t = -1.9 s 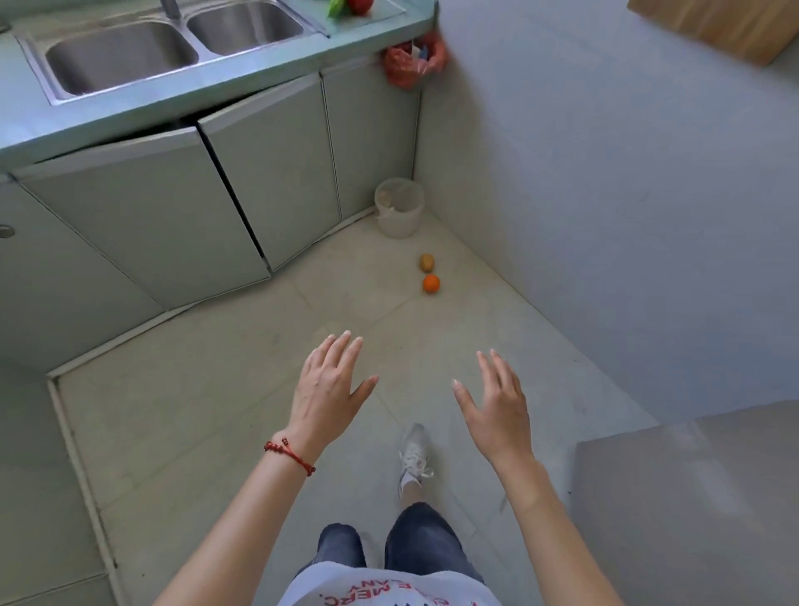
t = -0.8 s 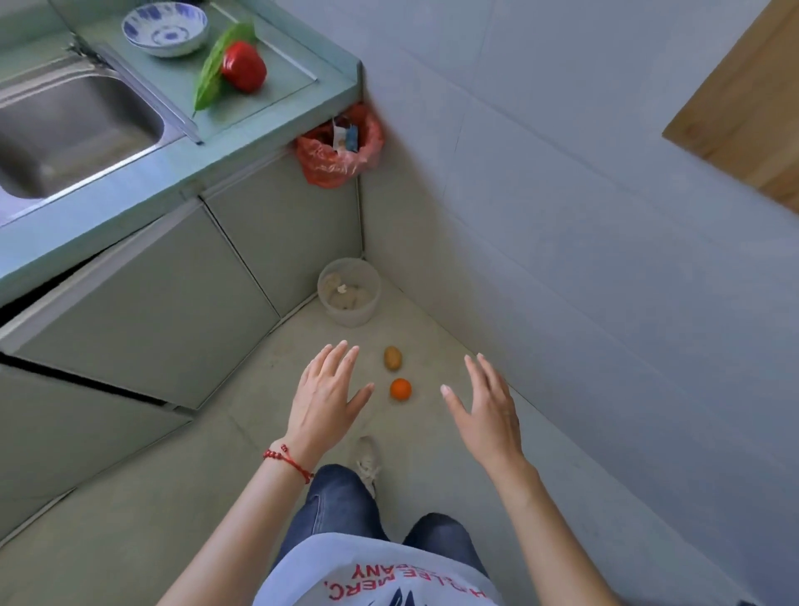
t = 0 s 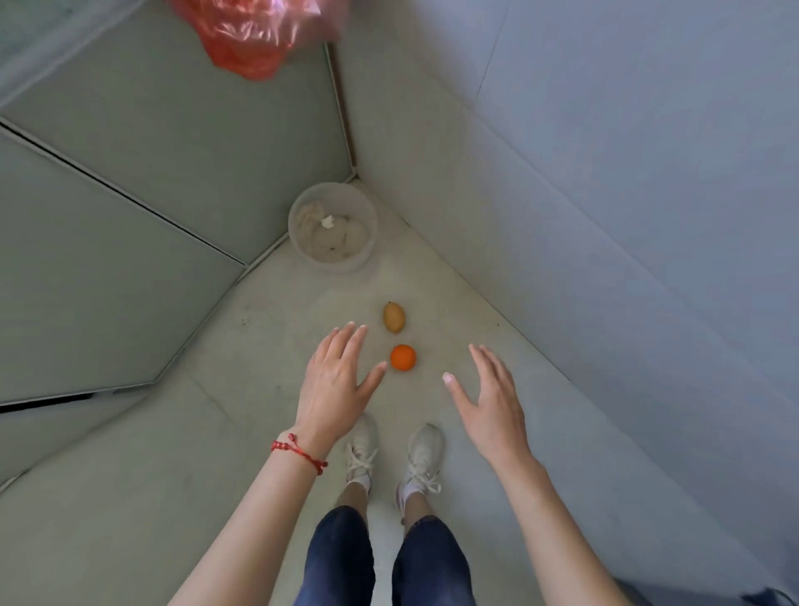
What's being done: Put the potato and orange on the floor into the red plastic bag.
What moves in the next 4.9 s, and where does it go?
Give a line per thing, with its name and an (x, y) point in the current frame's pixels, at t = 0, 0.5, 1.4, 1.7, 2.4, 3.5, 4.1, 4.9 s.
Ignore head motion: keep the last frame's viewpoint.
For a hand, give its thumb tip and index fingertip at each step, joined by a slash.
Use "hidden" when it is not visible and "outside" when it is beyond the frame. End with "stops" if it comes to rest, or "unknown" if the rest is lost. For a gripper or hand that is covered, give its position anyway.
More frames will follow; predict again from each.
yellow potato: (395, 317) (395, 317) (393, 317) (392, 319) (380, 344) (545, 396) (784, 466) outside
orange: (402, 357) (402, 357) (402, 358) (404, 356) (422, 366) (695, 473) outside outside
left hand: (388, 361)/(361, 328) (386, 331)/(377, 318) (400, 313)/(383, 315) (400, 317)/(387, 318) (386, 342)/(377, 344) (565, 399)/(542, 382) outside/(768, 451) outside
right hand: (446, 373)/(471, 338) (423, 343)/(434, 332) (399, 355)/(411, 344) (401, 352)/(409, 346) (424, 361)/(431, 355) (730, 473)/(724, 453) outside outside

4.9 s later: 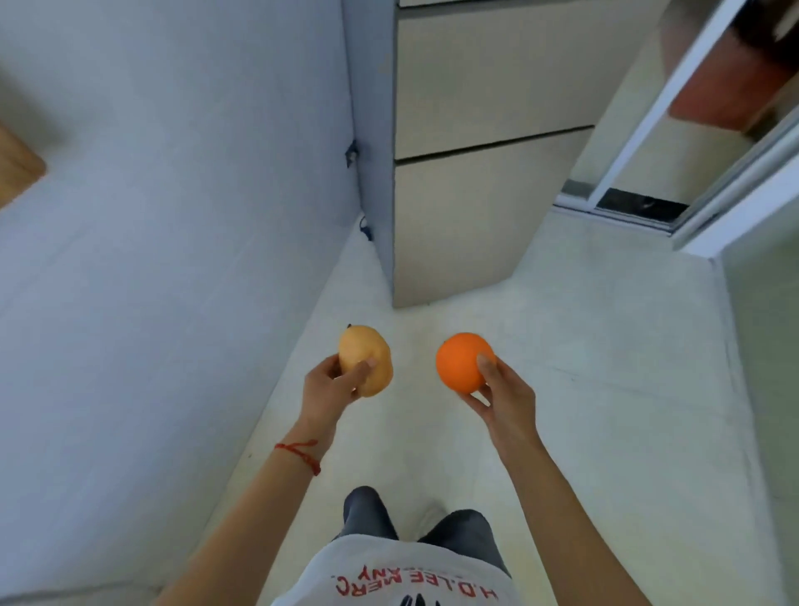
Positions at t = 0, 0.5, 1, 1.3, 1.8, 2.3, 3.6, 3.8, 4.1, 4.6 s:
yellow potato: (366, 360) (551, 381) (663, 351) (703, 319) outside outside outside outside outside outside
orange: (466, 362) (662, 441) (779, 451) outside outside outside outside outside outside outside
left hand: (371, 361)/(362, 359) (564, 383)/(542, 370) (677, 352)/(658, 346) (719, 318)/(697, 318) outside outside outside outside outside outside
right hand: (475, 357)/(479, 353) (684, 443)/(678, 442) outside/(785, 462) outside outside outside outside outside outside outside

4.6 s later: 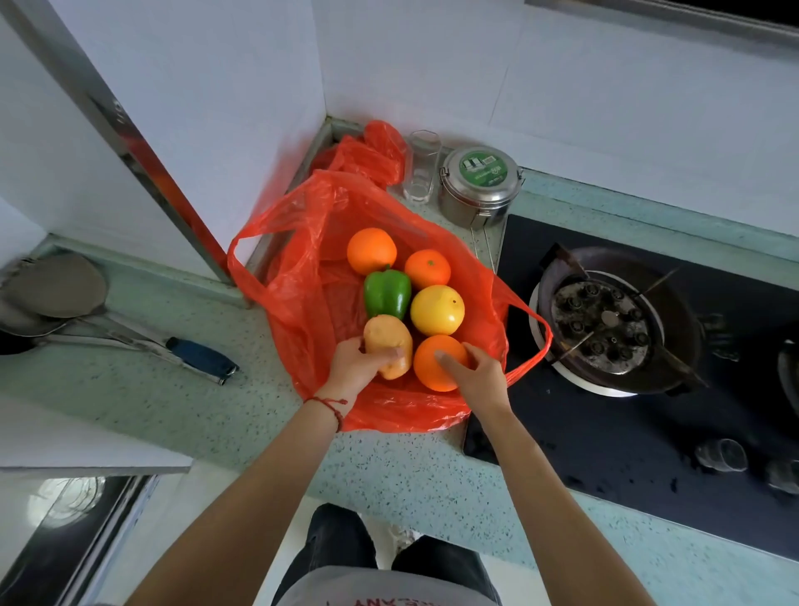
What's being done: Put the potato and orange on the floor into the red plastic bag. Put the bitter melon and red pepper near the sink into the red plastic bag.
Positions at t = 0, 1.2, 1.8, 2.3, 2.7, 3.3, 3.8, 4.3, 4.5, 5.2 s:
left hand: (405, 352)/(388, 343) (418, 387)/(406, 342) (479, 466)/(485, 413) outside outside outside unknown
right hand: (437, 348)/(460, 338) (469, 382)/(494, 353) (528, 529)/(579, 524) outside outside unknown

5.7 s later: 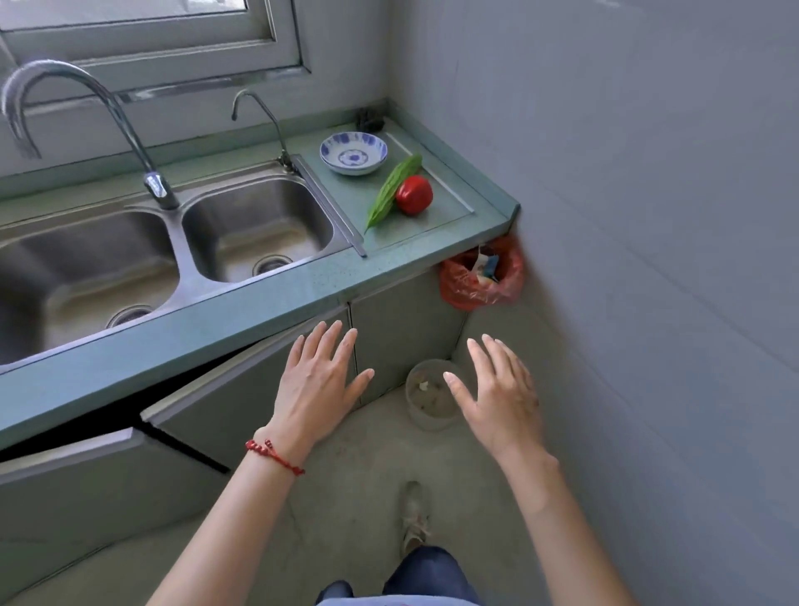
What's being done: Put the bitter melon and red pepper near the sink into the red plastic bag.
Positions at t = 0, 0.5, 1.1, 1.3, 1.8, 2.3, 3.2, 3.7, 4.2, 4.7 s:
green bitter melon: (391, 190) (391, 190) (391, 190) (391, 190) (392, 187) (389, 185) (357, 211) (264, 290) (119, 509) outside
red bell pepper: (413, 195) (413, 195) (413, 195) (413, 195) (413, 193) (423, 187) (413, 201) (329, 251) (192, 384) outside
left hand: (369, 369)/(346, 341) (389, 233)/(367, 227) (388, 182)/(377, 177) (390, 181)/(375, 180) (396, 185)/(389, 190) (387, 181)/(385, 187) (359, 214)/(358, 213) (272, 294)/(265, 295) (137, 513)/(128, 508) outside
right hand: (451, 372)/(472, 352) (443, 241)/(459, 227) (425, 183)/(441, 191) (422, 180)/(440, 199) (410, 180)/(431, 195) (419, 178)/(430, 188) (412, 194)/(415, 198) (328, 243)/(326, 241) (189, 378)/(182, 371) outside

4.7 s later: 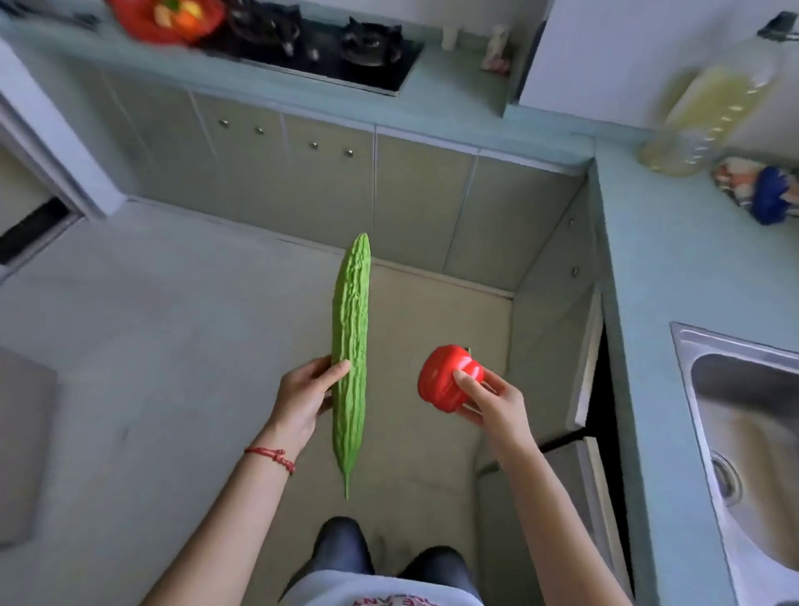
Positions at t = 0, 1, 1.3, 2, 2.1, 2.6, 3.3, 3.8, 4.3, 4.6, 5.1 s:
green bitter melon: (351, 354) (97, 347) (104, 290) (142, 135) (136, 121) (105, 47) outside outside outside (151, 3) (153, 5)
red bell pepper: (449, 377) (233, 328) (219, 278) (214, 137) (206, 125) (169, 52) (172, 4) outside outside stops
left hand: (349, 363)/(354, 358) (109, 354)/(112, 349) (112, 298)/(116, 296) (143, 141)/(147, 146) (135, 128)/(140, 131) (105, 51)/(110, 58) (125, 2)/(130, 10) outside/(138, 1) outside/(146, 1) (155, 2)/(156, 10) (155, 3)/(156, 11)
right hand: (455, 374)/(460, 364) (229, 321)/(240, 318) (213, 270)/(227, 270) (210, 125)/(218, 135) (202, 114)/(211, 125) (165, 41)/(173, 51) outside/(176, 1) outside outside stops

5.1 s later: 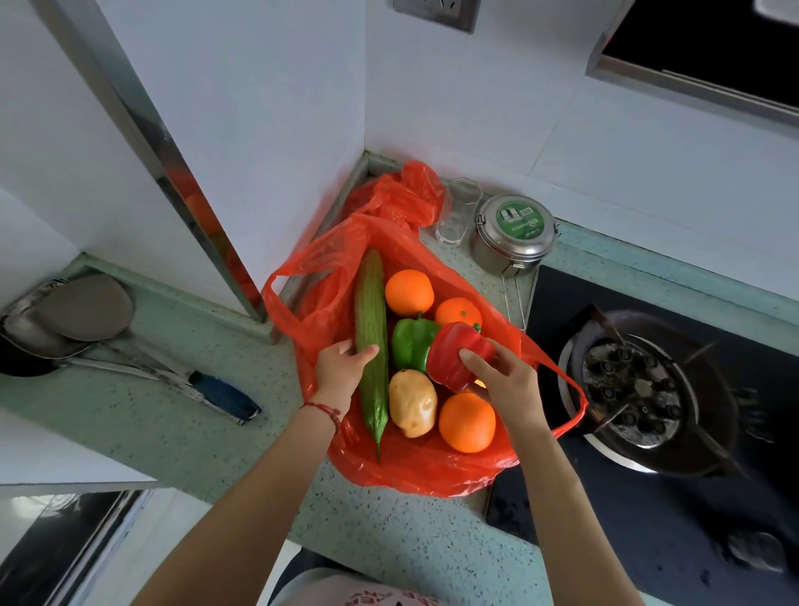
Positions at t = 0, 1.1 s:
red bell pepper: (459, 356) (448, 374)
left hand: (376, 346)/(367, 343) (364, 371)/(360, 359)
right hand: (461, 353)/(468, 341) (439, 368)/(479, 352)

